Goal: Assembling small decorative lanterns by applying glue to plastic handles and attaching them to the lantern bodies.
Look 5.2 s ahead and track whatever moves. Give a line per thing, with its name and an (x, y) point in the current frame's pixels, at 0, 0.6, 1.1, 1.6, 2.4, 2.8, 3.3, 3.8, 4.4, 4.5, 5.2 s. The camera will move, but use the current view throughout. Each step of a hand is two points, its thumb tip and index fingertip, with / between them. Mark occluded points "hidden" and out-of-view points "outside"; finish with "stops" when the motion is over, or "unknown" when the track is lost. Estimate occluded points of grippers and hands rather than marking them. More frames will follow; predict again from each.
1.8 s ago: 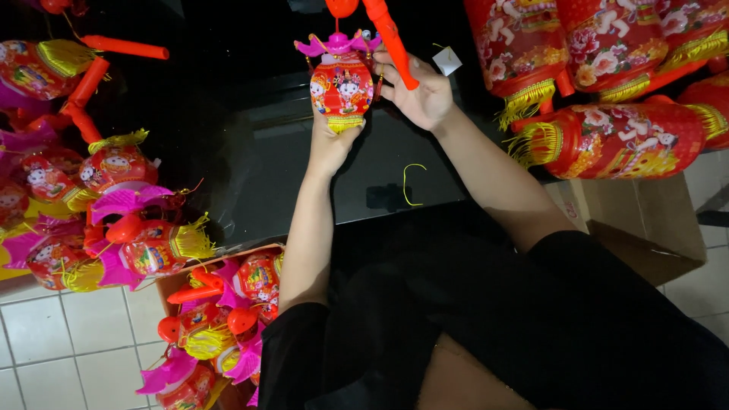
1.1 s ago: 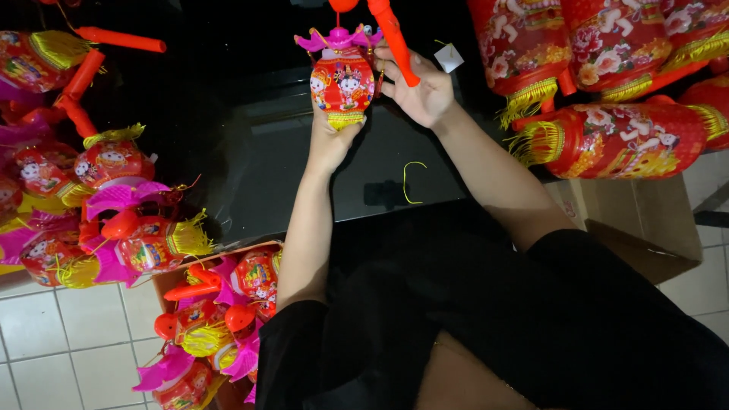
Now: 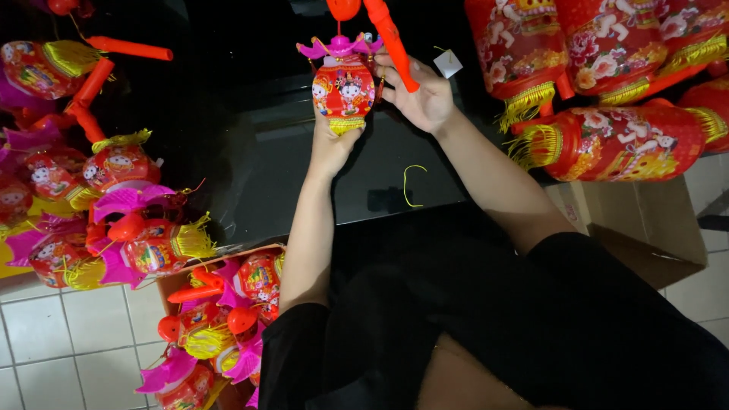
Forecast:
left hand: (361, 128)/(335, 92) (360, 128)/(333, 89) (358, 121)/(336, 91) (366, 123)/(341, 96) (365, 124)/(330, 90) (366, 123)/(336, 88) (375, 137)/(349, 94) (375, 133)/(355, 98) (371, 137)/(343, 94) (370, 136)/(343, 94) (375, 141)/(349, 99)

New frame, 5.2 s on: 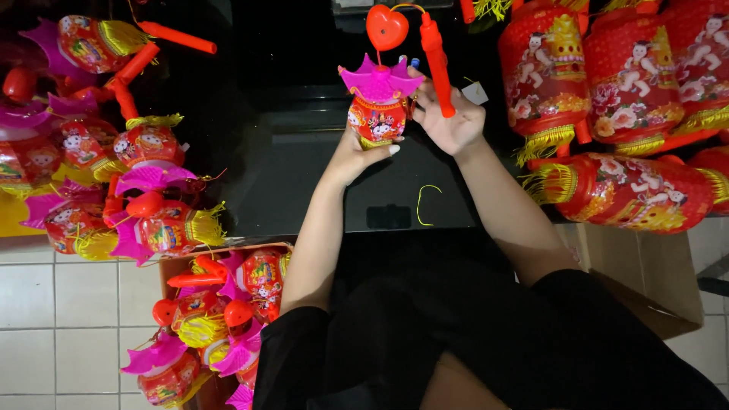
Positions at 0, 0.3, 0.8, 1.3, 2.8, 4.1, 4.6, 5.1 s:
left hand: (396, 155)/(378, 112) (398, 151)/(383, 112) (399, 151)/(380, 112) (398, 150)/(378, 111) (397, 148)/(375, 107) (395, 142)/(377, 106) stops

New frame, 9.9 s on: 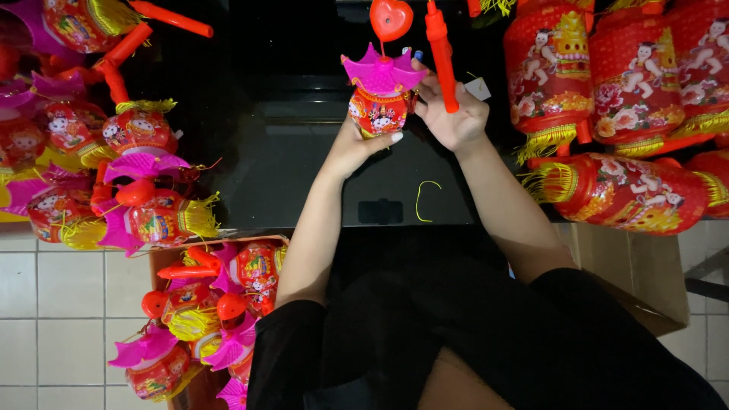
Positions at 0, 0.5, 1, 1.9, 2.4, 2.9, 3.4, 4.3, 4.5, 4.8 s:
small red lantern with pink roof and yellow fringe: (379, 100) (379, 101) (355, 91) (299, 110) stops
orange-red plastic handle tube: (442, 61) (441, 61) (423, 58) (393, 96) (401, 99) stops
left hand: (399, 136)/(383, 100) (399, 135)/(383, 99) (381, 123)/(352, 87) (400, 139)/(391, 128) (385, 80)/(403, 64) (396, 89)/(396, 78) (400, 94)/(404, 76) stops
right hand: (455, 85)/(424, 75) (455, 84)/(423, 75) (433, 90)/(419, 68) (396, 117)/(400, 101) (405, 101)/(398, 103) (398, 108)/(401, 99) (408, 99)/(406, 111) (407, 98)/(403, 111) (407, 97)/(402, 110) (406, 97)/(400, 104)

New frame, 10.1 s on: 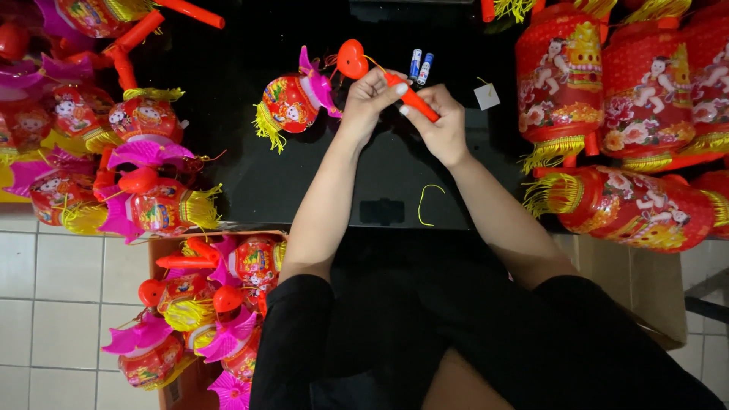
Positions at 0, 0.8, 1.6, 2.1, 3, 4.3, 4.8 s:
left hand: (404, 89)/(400, 84) (402, 90)/(407, 74) (402, 91)/(406, 77) (402, 95)/(409, 76) (406, 92)/(399, 86) (404, 84)/(395, 84) (354, 58)/(361, 82)
right hand: (404, 108)/(415, 103) (407, 109)/(406, 103) (403, 111)/(411, 100) (414, 101)/(409, 110) (407, 106)/(402, 114) (404, 108)/(403, 86) (412, 104)/(419, 92)

